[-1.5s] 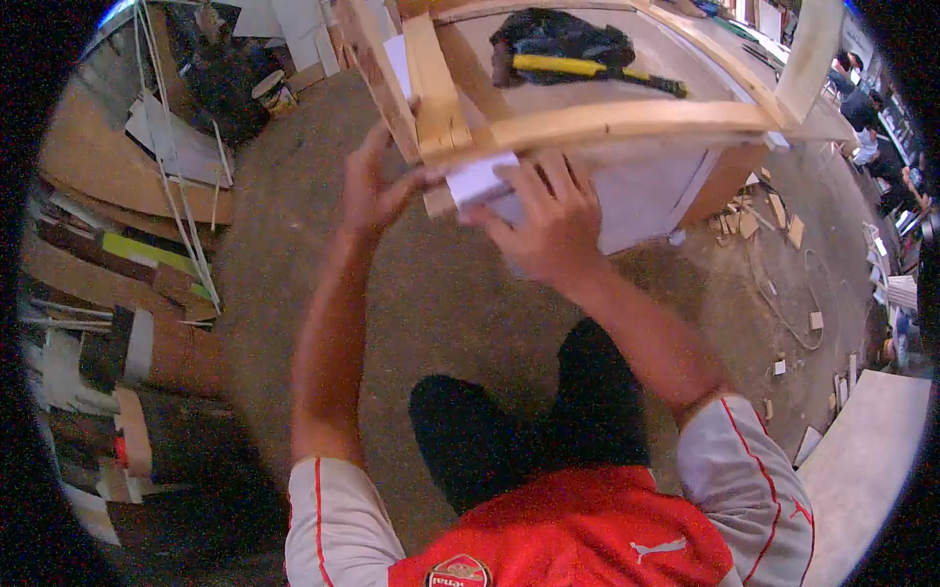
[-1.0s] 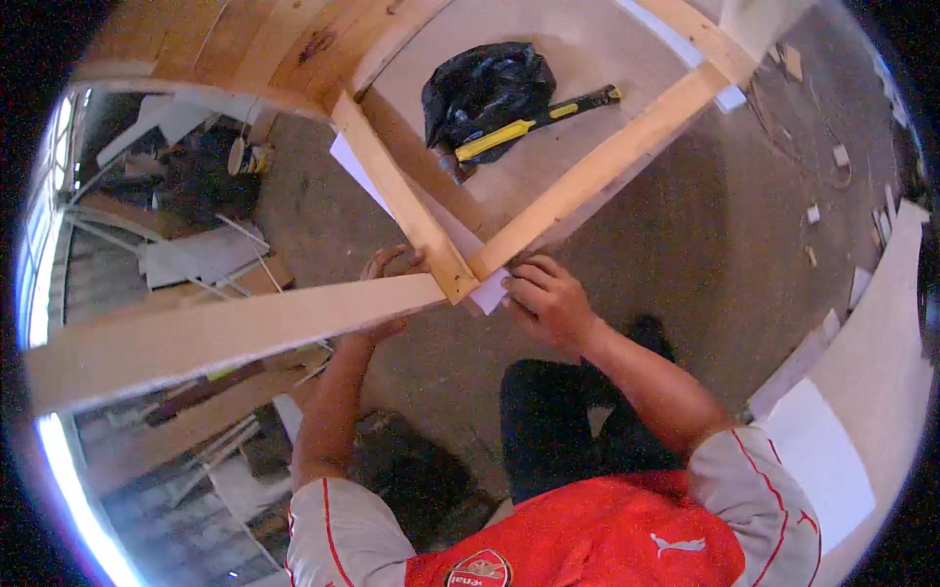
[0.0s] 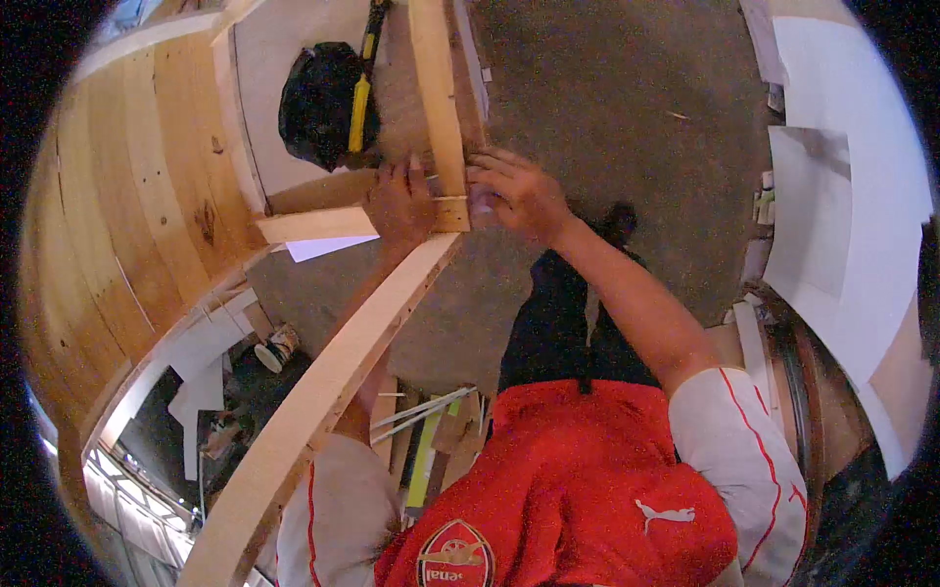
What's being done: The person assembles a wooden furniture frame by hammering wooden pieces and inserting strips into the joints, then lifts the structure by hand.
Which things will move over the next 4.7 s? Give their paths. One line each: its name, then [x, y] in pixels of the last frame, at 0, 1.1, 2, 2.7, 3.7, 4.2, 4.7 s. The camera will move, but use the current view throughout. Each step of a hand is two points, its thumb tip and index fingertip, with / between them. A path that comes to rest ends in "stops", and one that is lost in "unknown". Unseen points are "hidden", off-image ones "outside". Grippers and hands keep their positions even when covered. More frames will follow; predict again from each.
hammer with yellow and black handle: [363, 85] [363, 85] [354, 84] [436, 90] [506, 188] [502, 179] [497, 170]
left hand: [414, 164]/[406, 166] [409, 160]/[399, 158] [407, 162]/[398, 158] [412, 162]/[402, 157] [420, 164]/[410, 161] [444, 162]/[428, 156] [440, 162]/[424, 147]
right hand: [489, 196]/[472, 174] [451, 206]/[467, 201] [349, 108]/[342, 103] [428, 105]/[452, 93] [492, 214]/[505, 187] [476, 206]/[496, 193] [473, 192]/[498, 180]

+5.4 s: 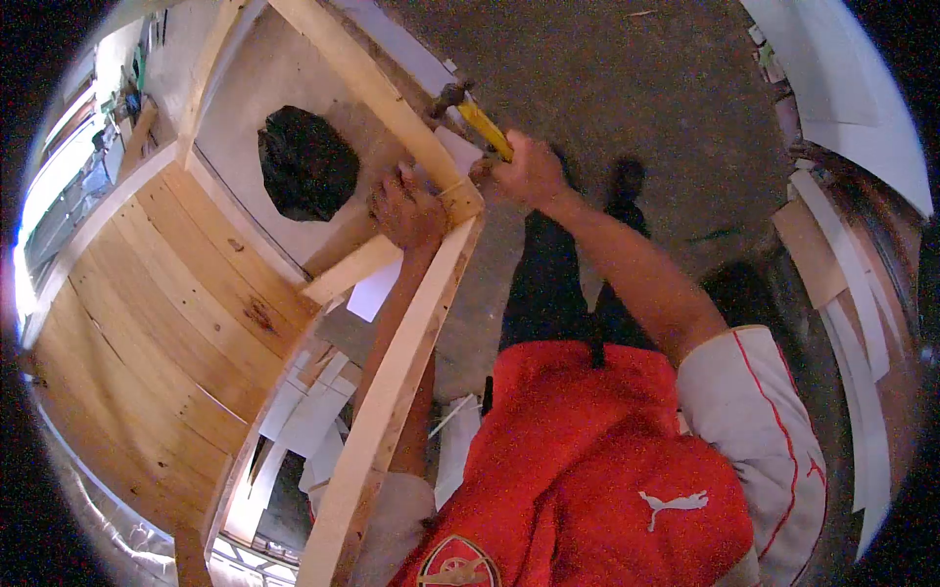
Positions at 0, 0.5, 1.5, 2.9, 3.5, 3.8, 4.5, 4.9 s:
hammer with yellow and black handle: [496, 138] [532, 167] [522, 212] [517, 221] [539, 199] [539, 216] [523, 222] [528, 224]
left hand: [412, 172]/[398, 165] [412, 173]/[400, 171] [412, 182]/[398, 179] [412, 178]/[395, 176] [412, 185]/[399, 180] [412, 182]/[402, 180] [415, 179]/[402, 172] [445, 188]/[442, 158]
right hand: [479, 164]/[506, 148] [535, 191]/[546, 177] [558, 224]/[527, 198] [559, 225]/[514, 211] [550, 223]/[548, 196] [543, 245]/[542, 217] [533, 250]/[532, 228] [531, 252]/[530, 229]

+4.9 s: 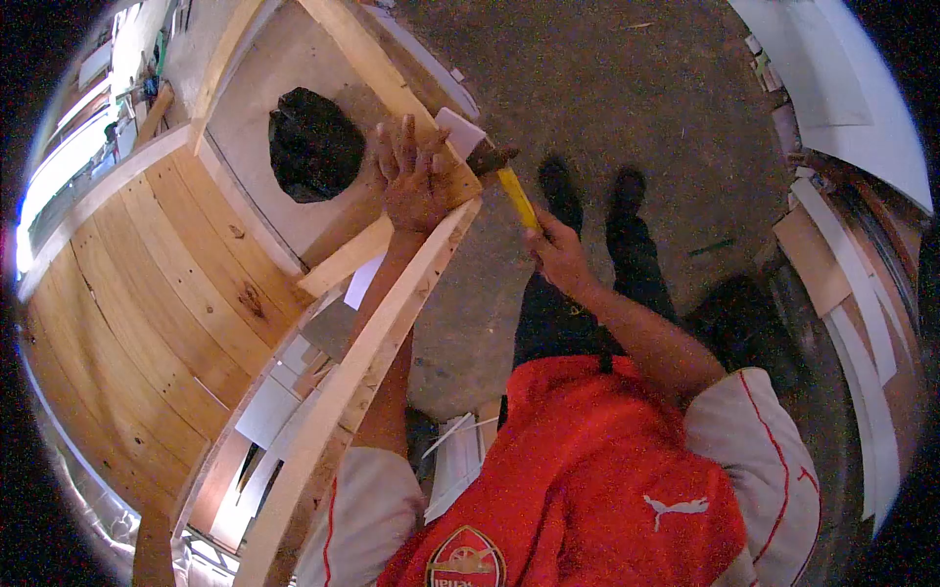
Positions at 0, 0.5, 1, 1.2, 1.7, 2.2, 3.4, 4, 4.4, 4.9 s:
hammer with yellow and black handle: [523, 205] [540, 193] [543, 199] [526, 193] [514, 203] [525, 214] [497, 190] [504, 184] [503, 196] [498, 192]
left hand: [440, 158]/[438, 130] [442, 159]/[453, 142] [438, 153]/[445, 133] [437, 152]/[443, 132] [435, 157]/[442, 138] [434, 161]/[441, 139] [437, 160]/[443, 138] [435, 159]/[443, 135] [436, 158]/[444, 136] [440, 163]/[444, 143]
right hand: [526, 233]/[525, 211] [553, 229]/[555, 201] [562, 233]/[557, 200] [555, 225]/[542, 189] [550, 228]/[531, 192] [546, 237]/[522, 199] [542, 204]/[499, 174] [554, 191]/[509, 170] [552, 201]/[508, 180] [536, 208]/[499, 179]

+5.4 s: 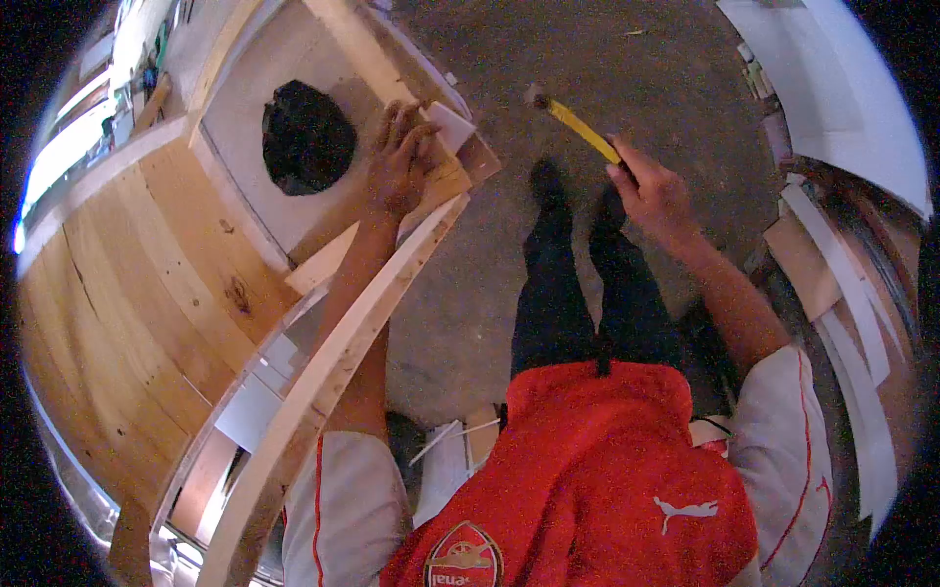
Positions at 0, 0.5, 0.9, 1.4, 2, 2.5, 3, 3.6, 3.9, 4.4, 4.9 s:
hammer with yellow and black handle: [593, 139] [583, 182] [555, 173] [487, 179] [486, 194] [495, 167] [404, 88] [388, 77] [380, 73] stops
wooden furniture frame: [264, 257] [264, 257] [264, 257] [264, 257] [264, 257] [264, 257] [264, 257] [264, 257] [142, 308] [153, 224] [139, 165]
left hand: [426, 141]/[434, 124] [431, 138]/[433, 110] [388, 166]/[368, 153] [394, 165]/[364, 156] [388, 164]/[362, 162] [377, 159]/[358, 163] [392, 158]/[371, 165] [385, 183]/[336, 192] [232, 389]/[236, 407] [219, 397]/[220, 413] [207, 374]/[221, 395]
right hand: [613, 168]/[613, 138] [619, 215]/[622, 187] [593, 217]/[590, 189] [515, 221]/[487, 189] [504, 232]/[469, 203] [515, 208]/[483, 173] [421, 129]/[407, 97] [295, 325]/[283, 241] outside outside unknown

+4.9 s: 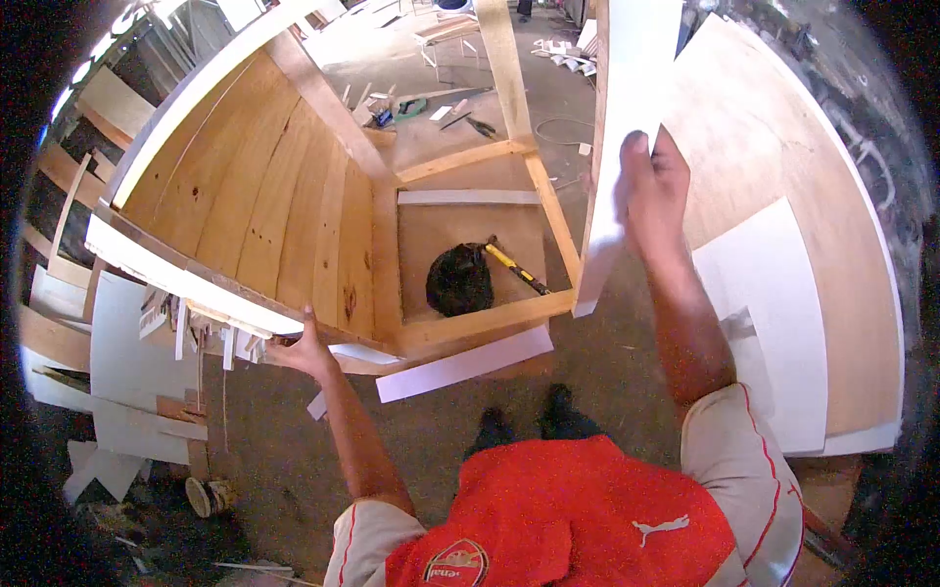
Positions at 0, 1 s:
wooden furniture frame: [411, 176] [428, 151]
left hand: [306, 305]/[272, 328] [299, 139]/[235, 185]
right hand: [630, 132]/[616, 127] outside

